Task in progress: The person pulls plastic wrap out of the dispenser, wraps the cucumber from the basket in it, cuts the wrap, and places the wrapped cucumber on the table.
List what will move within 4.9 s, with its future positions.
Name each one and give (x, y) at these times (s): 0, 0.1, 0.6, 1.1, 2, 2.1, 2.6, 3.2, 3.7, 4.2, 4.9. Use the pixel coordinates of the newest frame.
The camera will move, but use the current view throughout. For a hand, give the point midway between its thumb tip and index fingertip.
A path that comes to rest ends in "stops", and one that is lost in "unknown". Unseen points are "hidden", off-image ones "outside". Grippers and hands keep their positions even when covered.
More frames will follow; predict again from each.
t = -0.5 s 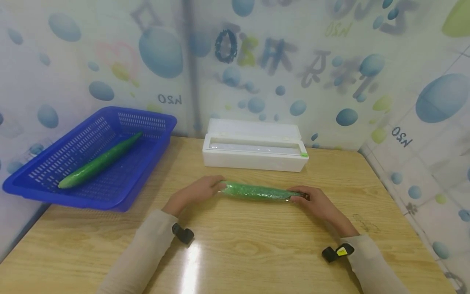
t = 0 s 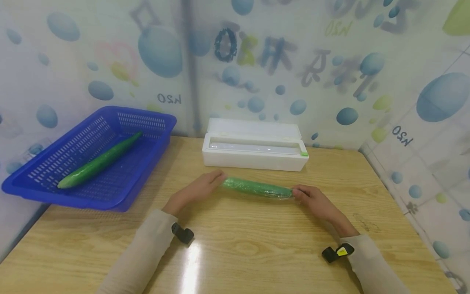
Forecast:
green cucumber: (258, 189) (258, 188) (256, 183) (257, 184) (254, 186) (254, 186) (253, 187) (248, 182) stops
left hand: (222, 178) (223, 177) (221, 173) (215, 178) (211, 175) (210, 175) (212, 177) (203, 171) (213, 169) (211, 178) (210, 180)
right hand: (288, 194) (291, 195) (288, 191) (288, 186) (286, 189) (287, 191) (287, 186) (281, 186) (286, 186) stops

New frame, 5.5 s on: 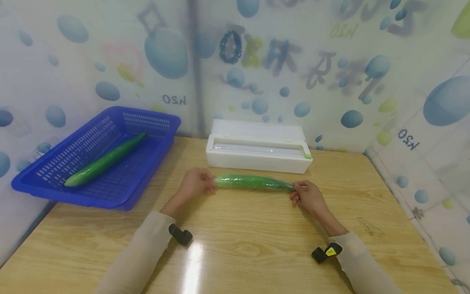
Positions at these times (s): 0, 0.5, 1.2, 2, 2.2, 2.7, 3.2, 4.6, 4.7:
green cucumber: (254, 182) (256, 182) (273, 189) (296, 193) (302, 190) (308, 186) (317, 188) (322, 183) (322, 183)
left hand: (212, 183) (211, 184) (232, 193) (275, 211) (287, 211) (299, 209) (287, 210) (217, 151) (217, 147)
right hand: (291, 185) (292, 186) (309, 185) (311, 181) (305, 185) (306, 187) (318, 185) (312, 162) (306, 158)

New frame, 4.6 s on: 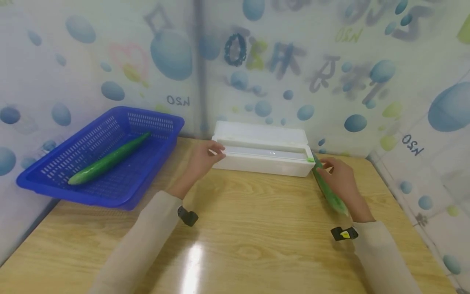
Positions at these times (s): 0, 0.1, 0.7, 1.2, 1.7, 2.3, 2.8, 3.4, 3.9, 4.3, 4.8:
clear plastic wrap sheet: (263, 153) (263, 153) (263, 153) (264, 151) (266, 149) (264, 147) (265, 146) (264, 147) (264, 142) (265, 139) (267, 131)
left hand: (220, 152) (220, 149) (227, 146) (230, 146) (233, 146) (220, 143) (224, 141) (223, 137) (220, 128) (220, 121) (222, 105)
right hand: (315, 165) (309, 161) (295, 157) (293, 153) (296, 147) (297, 150) (300, 146) (297, 148) (300, 142) (303, 134) (310, 119)

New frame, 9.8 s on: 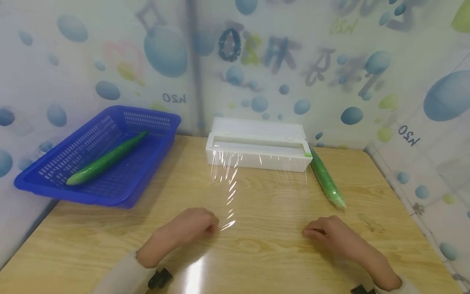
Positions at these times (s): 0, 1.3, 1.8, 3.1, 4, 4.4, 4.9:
left hand: (204, 235) (200, 231) (167, 175) (113, 124) (114, 139) (113, 148) (111, 155)

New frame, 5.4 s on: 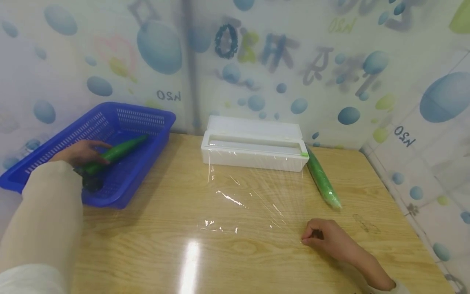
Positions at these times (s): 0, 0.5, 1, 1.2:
green cucumber: (109, 156) (111, 154) (115, 140) hidden
left hand: (106, 157) (109, 153) (115, 139) unknown

